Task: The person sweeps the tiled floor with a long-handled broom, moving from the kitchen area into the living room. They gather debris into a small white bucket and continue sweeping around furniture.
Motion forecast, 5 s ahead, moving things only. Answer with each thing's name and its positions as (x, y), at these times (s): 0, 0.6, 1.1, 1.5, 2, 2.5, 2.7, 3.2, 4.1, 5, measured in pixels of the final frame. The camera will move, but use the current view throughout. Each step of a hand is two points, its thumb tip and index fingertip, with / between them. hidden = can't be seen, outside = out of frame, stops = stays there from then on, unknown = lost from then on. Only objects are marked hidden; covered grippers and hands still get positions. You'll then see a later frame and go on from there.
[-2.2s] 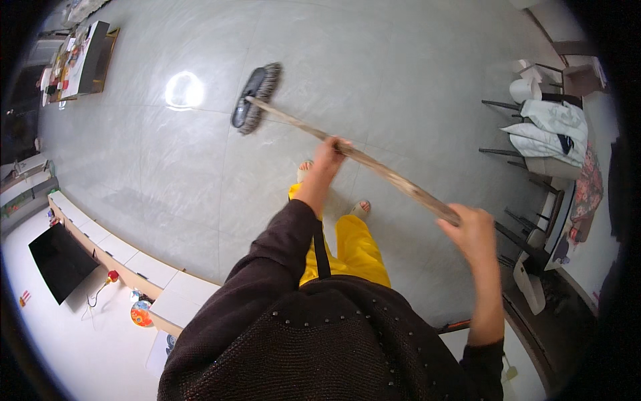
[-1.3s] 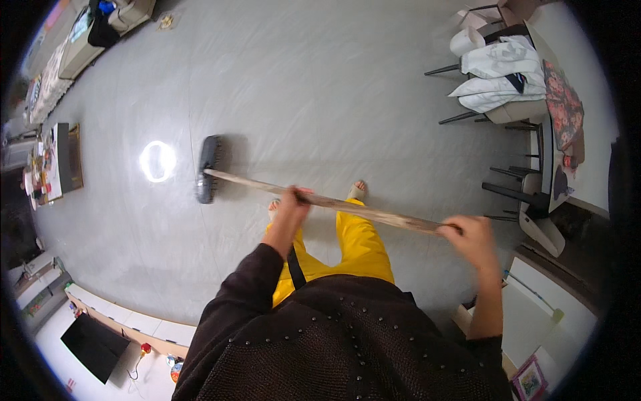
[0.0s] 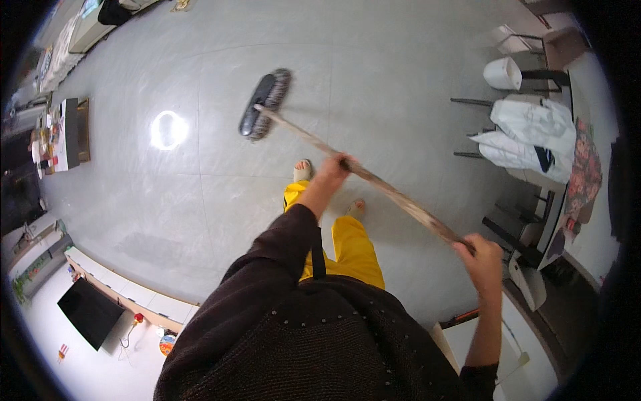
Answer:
wooden-handled mop with gray fringed head: (330, 151) (219, 141) (428, 132) (519, 140) (475, 92) (306, 24) (231, 36) (235, 26) outside outside
left hand: (343, 152)/(349, 154) (223, 142)/(223, 144) (425, 140)/(427, 142) (519, 151)/(519, 158) (495, 105)/(493, 111) (326, 40)/(331, 44) (237, 55)/(241, 56) (253, 44)/(257, 45) (476, 2)/(479, 8) (202, 19)/(206, 18)
right hand: (456, 246)/(467, 246) (316, 169)/(334, 163) (569, 217)/(572, 232) (606, 241)/(602, 256) (591, 157)/(597, 171) (450, 12)/(467, 25) (309, 3)/(327, 1) outside unknown

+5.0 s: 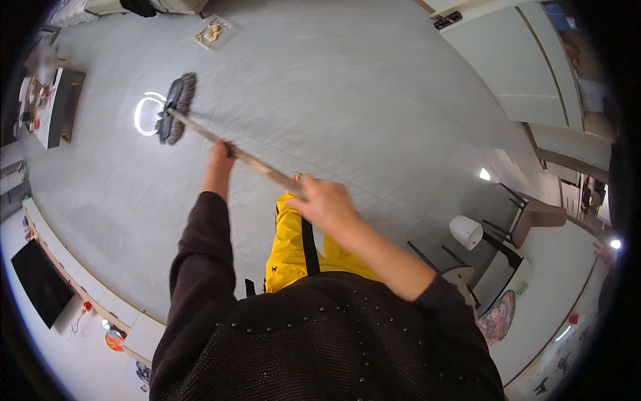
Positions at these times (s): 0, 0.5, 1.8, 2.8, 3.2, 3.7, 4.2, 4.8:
wooden-handled mop with gray fringed head: (226, 146) (324, 157) (423, 106) (388, 68) (461, 32) (465, 22) (459, 8) (431, 12)
left hand: (224, 140)/(228, 144) (330, 159)/(332, 161) (428, 119)/(430, 124) (387, 94)/(393, 98) (452, 55)/(452, 57) (466, 48)/(465, 53) (472, 21)/(472, 29) (455, 25)/(453, 37)
right hand: (300, 202)/(316, 192) (448, 221)/(456, 217) (520, 172)/(526, 175) (497, 162)/(501, 166) (510, 114)/(509, 122) (475, 59)/(473, 68) (449, 9)/(445, 15) (403, 25)/(411, 29)

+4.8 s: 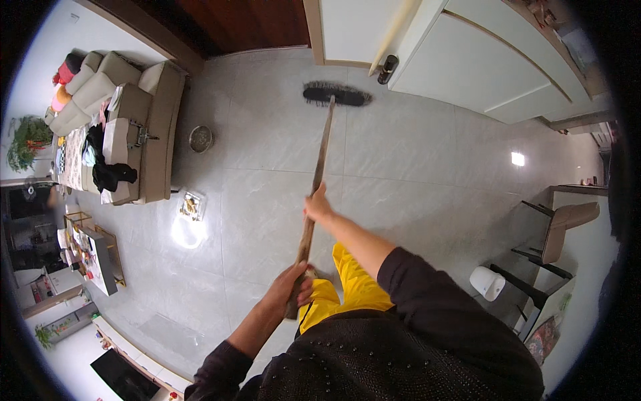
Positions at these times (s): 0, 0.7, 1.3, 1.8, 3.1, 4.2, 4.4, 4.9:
wooden-handled mop with gray fringed head: (317, 180) (314, 197) (348, 176) (260, 244) (209, 144) (213, 282) (216, 330) (209, 350)
left hand: (305, 264)/(313, 270) (273, 330)/(272, 318) (330, 240)/(331, 236) (241, 329)/(245, 321) (192, 205)/(197, 199) (220, 358)/(223, 352) (227, 400)/(229, 395) outside
right hand: (306, 198)/(323, 184) (288, 235)/(304, 216) (344, 165)/(348, 168) (260, 247)/(271, 245) (219, 143)/(231, 142) (224, 291)/(234, 271) (228, 341)/(235, 323) (218, 361)/(227, 339)

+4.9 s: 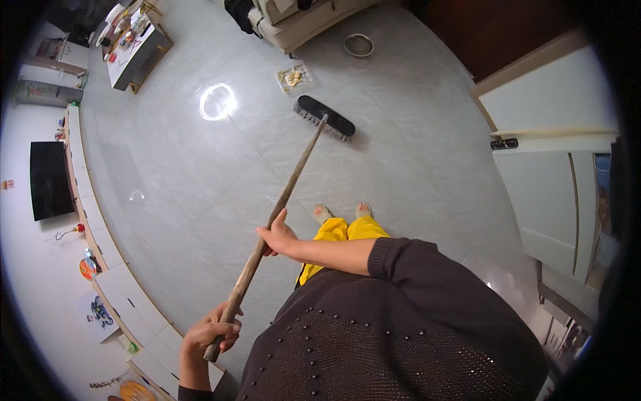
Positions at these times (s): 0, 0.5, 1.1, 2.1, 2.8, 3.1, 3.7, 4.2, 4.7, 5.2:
wooden-handled mop with gray fringed head: (279, 208) (336, 169) (328, 151) (233, 244) (337, 220) (345, 206) (388, 216) (329, 190) (246, 162) (223, 138)
left hand: (238, 330)/(240, 315) (298, 274)/(299, 261) (322, 226)/(323, 219) (229, 342)/(227, 331) (388, 236)/(391, 242) (380, 212)/(388, 219) (447, 235)/(452, 238) (377, 199)/(385, 204) (296, 173)/(306, 173) (268, 144)/(278, 146)
right hand: (258, 229)/(288, 212) (320, 178)/(347, 165) (327, 153)/(342, 139) (227, 249)/(247, 233) (408, 252)/(398, 234) (418, 265)/(419, 245) (493, 283)/(495, 272) (429, 250)/(430, 231) (319, 203)/(320, 187) (283, 162)/(284, 149)

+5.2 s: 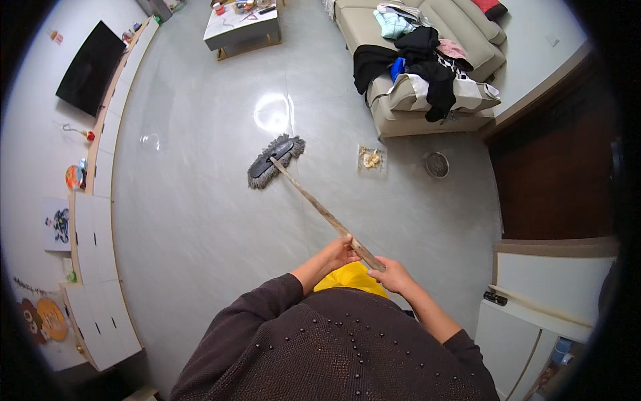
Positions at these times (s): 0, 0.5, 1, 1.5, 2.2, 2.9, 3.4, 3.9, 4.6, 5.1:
wooden-handled mop with gray fringed head: (319, 207) (289, 158) (262, 120) (278, 95) (325, 75) (325, 136) (312, 206) (327, 192) (202, 101) (264, 188)
left hand: (349, 234)/(357, 242) (309, 180)/(318, 185) (273, 137)/(283, 139) (293, 117)/(298, 124) (336, 105)/(335, 111) (340, 169)/(340, 174) (340, 242)/(343, 246) (371, 223)/(374, 230) (214, 117)/(225, 117) (293, 192)/(299, 200)
right hand: (370, 273)/(371, 259) (337, 215)/(340, 204) (310, 146)/(310, 134) (313, 146)/(321, 145) (326, 118)/(325, 128) (330, 212)/(331, 224) (358, 316)/(369, 308) (399, 282)/(410, 267) (216, 125)/(222, 126) (325, 267)/(332, 250)

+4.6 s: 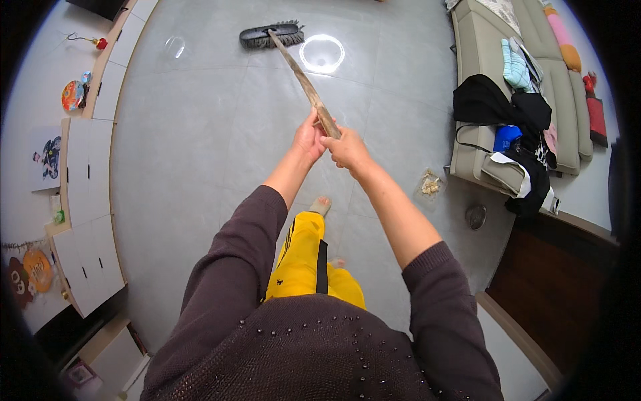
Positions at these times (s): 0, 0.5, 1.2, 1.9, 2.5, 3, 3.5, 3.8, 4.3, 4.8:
wooden-handled mop with gray fringed head: (303, 80) (355, 237) (330, 288) (171, 103) (212, 226) (236, 309) (191, 236) (143, 142) (109, 132) (153, 264)
left hand: (313, 110)/(329, 117) (377, 240)/(375, 245) (355, 296)/(355, 298) (200, 194)/(211, 199) (236, 233)/(252, 236) (266, 316)/(267, 316) (213, 243)/(221, 247) (156, 187)/(169, 194) (142, 188)/(152, 194) (177, 280)/(185, 286)
right hand: (328, 145)/(335, 148) (400, 349)/(409, 335) (373, 384)/(384, 370) (193, 139)/(199, 147) (247, 346)/(253, 343) (258, 400)/(267, 394) (201, 332)/(211, 325) (153, 208)/(162, 209) (119, 179)/(122, 187) (157, 353)/(166, 348)

